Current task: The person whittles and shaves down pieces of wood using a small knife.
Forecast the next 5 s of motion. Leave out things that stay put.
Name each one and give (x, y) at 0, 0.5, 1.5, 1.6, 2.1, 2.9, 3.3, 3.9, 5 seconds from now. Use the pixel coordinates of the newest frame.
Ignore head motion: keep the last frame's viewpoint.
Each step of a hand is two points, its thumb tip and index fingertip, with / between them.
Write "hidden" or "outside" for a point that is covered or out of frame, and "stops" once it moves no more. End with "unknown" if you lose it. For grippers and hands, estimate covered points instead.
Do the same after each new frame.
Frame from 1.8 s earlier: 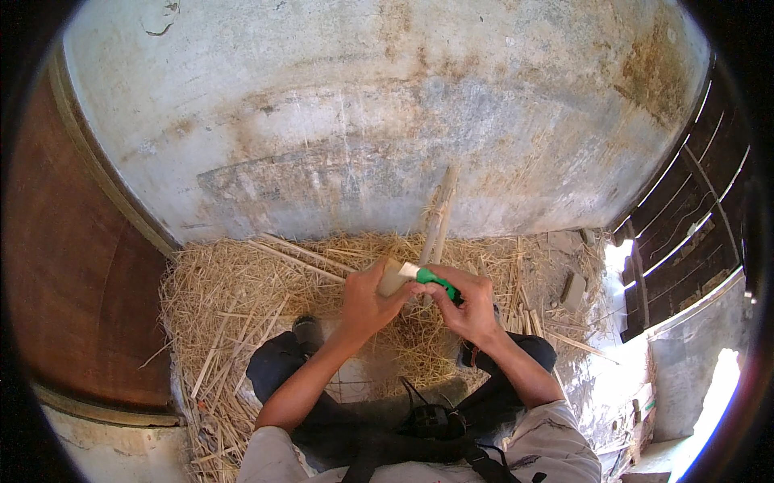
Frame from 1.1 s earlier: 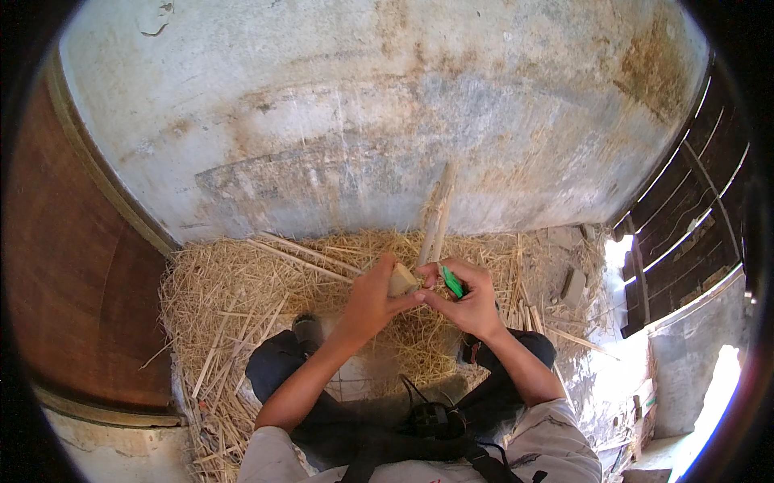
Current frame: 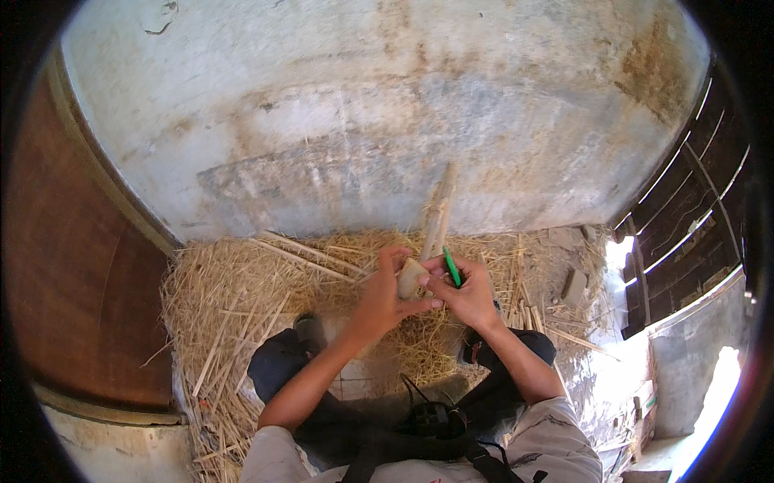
green utility knife: (452, 268) (500, 232) (482, 248) (489, 241) (452, 275) (500, 246) (517, 250) (446, 305) (414, 330)
flat split bamboo piece: (409, 284) (406, 279) (424, 278) (426, 279) (426, 271) (437, 267) (461, 244) (368, 267) (356, 269)
left hand: (440, 302)/(407, 252) (412, 304)/(406, 291) (429, 326)/(430, 282) (429, 327)/(430, 280) (429, 322)/(428, 279) (413, 282)/(415, 264) (375, 249)/(386, 255) (314, 227)/(298, 213) (323, 216)/(323, 207)
right hand: (423, 278)/(424, 266) (483, 221)/(476, 217) (472, 251)/(479, 242) (480, 244)/(486, 236) (443, 283)/(449, 266) (474, 243)/(474, 249) (489, 241)/(490, 240) (445, 297)/(427, 268) (391, 330)/(381, 329)

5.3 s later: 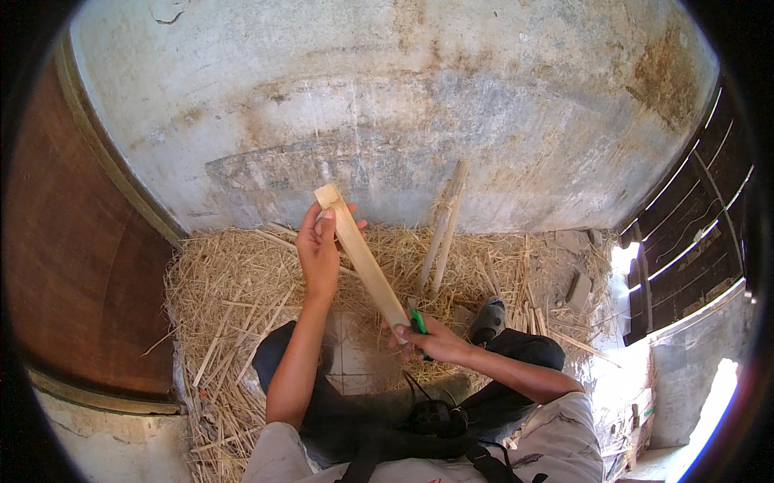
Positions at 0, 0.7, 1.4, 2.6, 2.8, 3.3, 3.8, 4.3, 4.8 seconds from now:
green utility knife: (418, 326) (422, 323) (421, 322) (407, 333) (412, 329) (433, 302) (451, 285) (447, 279) (471, 268)
flat split bamboo piece: (364, 263) (367, 262) (359, 263) (350, 266) (347, 267) (363, 249) (386, 272) (385, 277) (391, 276)
left hand: (332, 210)/(331, 195) (329, 210)/(336, 199) (320, 210)/(334, 205) (312, 212)/(334, 217) (315, 212)/(336, 221) (376, 243)/(371, 228) (401, 272)/(398, 249) (407, 278)/(405, 256) (410, 274)/(404, 253)
right hand: (396, 327)/(385, 324) (400, 323)/(388, 319) (399, 325)/(389, 326) (389, 337)/(383, 322) (392, 333)/(384, 319) (415, 305)/(412, 296) (439, 291)/(440, 275) (443, 286)/(438, 273) (473, 267)/(451, 264)

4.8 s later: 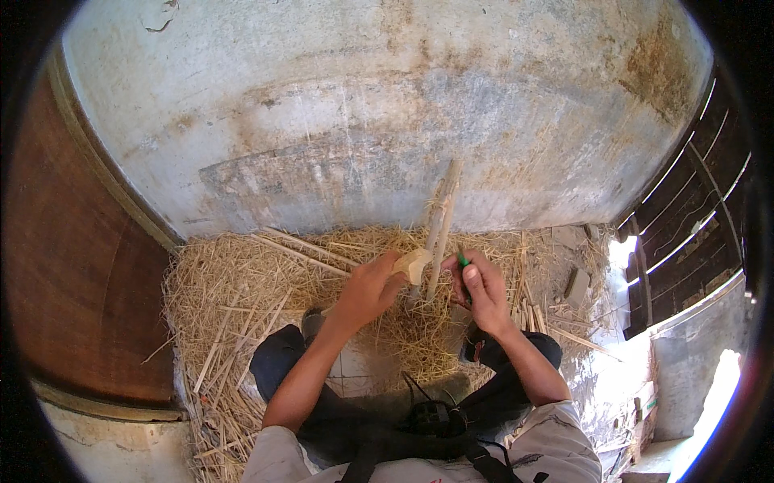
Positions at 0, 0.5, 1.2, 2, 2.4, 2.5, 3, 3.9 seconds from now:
green utility knife: (464, 268) (461, 267) (520, 242) (534, 242) (494, 255) (463, 274) (447, 279) (491, 245)
flat split bamboo piece: (385, 278) (409, 291) (427, 277) (454, 286) (431, 254) (433, 257) (436, 260) (441, 277)
left hand: (403, 275)/(398, 255) (424, 288)/(425, 263) (422, 294)/(421, 284) (444, 302)/(455, 301) (428, 279)/(433, 290) (431, 283)/(435, 287) (426, 284)/(438, 293) (431, 294)/(429, 317)
right hand: (466, 267)/(444, 264) (442, 270)/(439, 255) (499, 233)/(494, 232) (529, 221)/(517, 225) (485, 260)/(485, 249) (458, 280)/(464, 263) (442, 289)/(448, 269) (479, 247)/(487, 240)

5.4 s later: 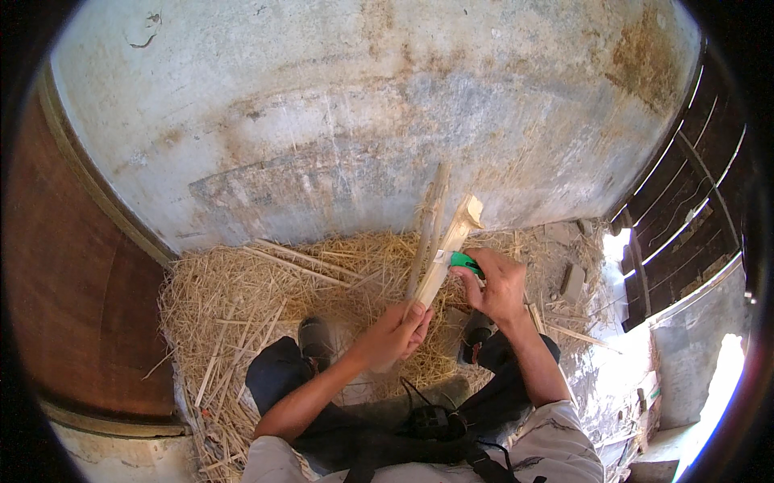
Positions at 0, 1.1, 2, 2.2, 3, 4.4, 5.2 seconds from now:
green utility knife: (463, 262) (488, 258) (494, 259) (543, 260) (456, 267) (482, 249) (486, 259)
flat split bamboo piece: (433, 278) (432, 277) (437, 280) (383, 253) (426, 272) (440, 275) (425, 281)
left hand: (422, 301)/(417, 329) (429, 301)/(422, 299) (423, 296)/(425, 318) (386, 264)/(397, 287) (414, 292)/(432, 301) (424, 300)/(433, 312) (430, 304)/(409, 292)
right hand: (453, 269)/(462, 258) (455, 254)/(461, 251) (471, 255)/(470, 254) (518, 244)/(518, 242) (446, 275)/(454, 258) (490, 243)/(479, 248) (470, 243)/(464, 245)

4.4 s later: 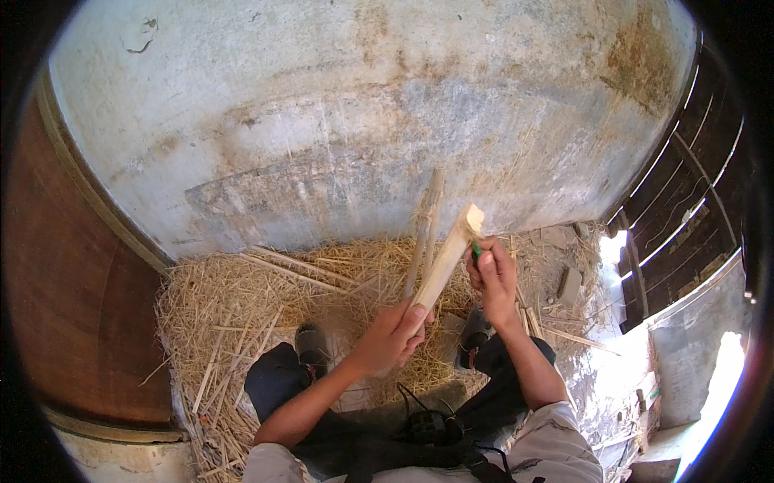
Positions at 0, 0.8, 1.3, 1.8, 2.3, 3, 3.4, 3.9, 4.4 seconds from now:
green utility knife: (476, 256) (480, 266) (475, 267) (456, 296) (425, 320) (404, 330) stops
flat split bamboo piece: (434, 283) (420, 288) (420, 291) (408, 286) (376, 249) (374, 240) (368, 242) (379, 248) (380, 245)
left hand: (419, 307)/(429, 319) (425, 311)/(404, 299) (424, 313)/(405, 298) (409, 295)/(397, 272) (367, 251)/(390, 257) (364, 254)/(385, 232) (357, 256)/(379, 229) (364, 260)/(398, 261) (362, 257)/(392, 262)
right hand: (484, 250)/(473, 255) (464, 250)/(459, 252) (463, 253)/(457, 254) (421, 296)/(427, 280) (405, 332)/(400, 305) (397, 340)/(397, 323) (394, 338)/(394, 322) (399, 337)/(393, 343) (400, 340)/(397, 324)

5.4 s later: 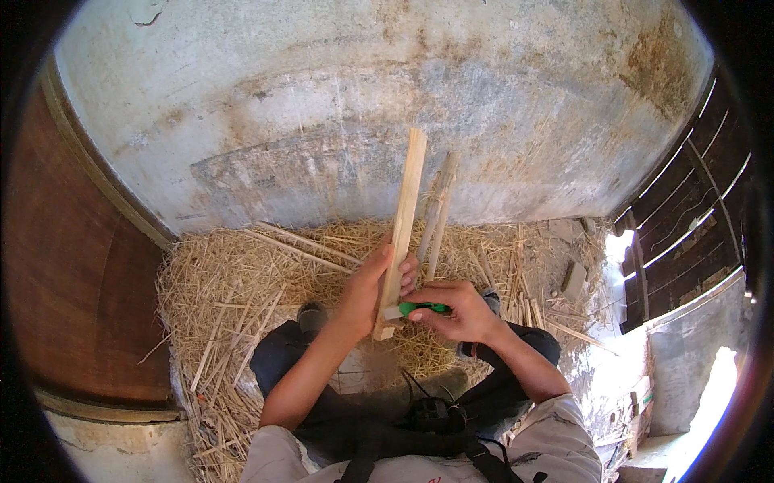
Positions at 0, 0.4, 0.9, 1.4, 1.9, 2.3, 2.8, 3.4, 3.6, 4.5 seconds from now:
green utility knife: (420, 309) (415, 313) (443, 289) (491, 255) (501, 243) (447, 276) (439, 277) (446, 271) (465, 255) (521, 225)
flat split bamboo piece: (402, 233) (399, 235) (403, 239) (441, 271) (448, 264) (436, 243) (434, 242) (439, 245) (440, 256) (456, 276)
left hand: (388, 242)/(408, 246) (385, 243)/(409, 248) (388, 242)/(413, 248) (433, 294)/(450, 285) (439, 306)/(445, 302) (420, 283)/(430, 280) (418, 288)/(425, 286) (416, 287)/(427, 291) (422, 296)/(432, 284) (429, 314)/(444, 303)
right hand: (412, 318)/(406, 304) (411, 325)/(406, 309) (431, 295)/(427, 281) (472, 244)/(469, 239) (484, 238)/(489, 224) (440, 284)/(448, 265) (431, 287)/(441, 268) (441, 278)/(452, 260) (454, 262)/(464, 245) (516, 221)/(504, 223)

